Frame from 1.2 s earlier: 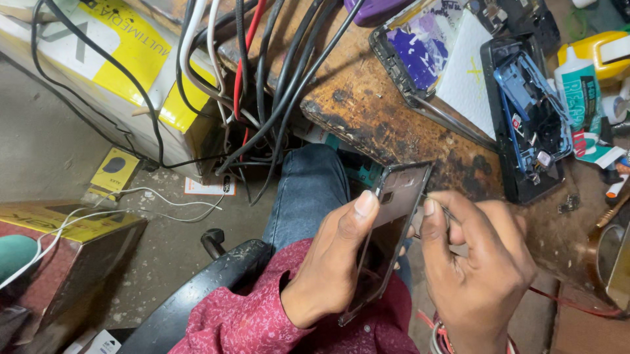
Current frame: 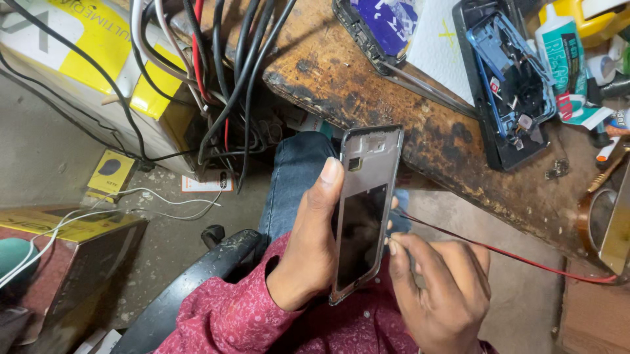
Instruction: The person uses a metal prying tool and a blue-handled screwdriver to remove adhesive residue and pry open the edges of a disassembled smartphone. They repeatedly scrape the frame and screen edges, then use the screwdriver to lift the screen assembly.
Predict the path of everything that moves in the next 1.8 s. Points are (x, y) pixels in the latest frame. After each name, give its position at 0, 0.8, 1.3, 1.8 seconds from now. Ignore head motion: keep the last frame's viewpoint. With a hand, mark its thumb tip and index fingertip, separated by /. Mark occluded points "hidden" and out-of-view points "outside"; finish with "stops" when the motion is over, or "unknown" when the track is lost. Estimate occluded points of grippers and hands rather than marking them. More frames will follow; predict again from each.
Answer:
disassembled smartphone frame: (364, 211) (302, 84) hidden hidden
thin metal prying tool: (396, 242) (388, 165) (406, 145) (406, 151)
left hand: (322, 164)/(386, 182) (205, 146)/(320, 66) unknown
right hand: (394, 248)/(404, 237) (409, 164)/(417, 152) (399, 151)/(407, 132) (399, 156)/(408, 141)

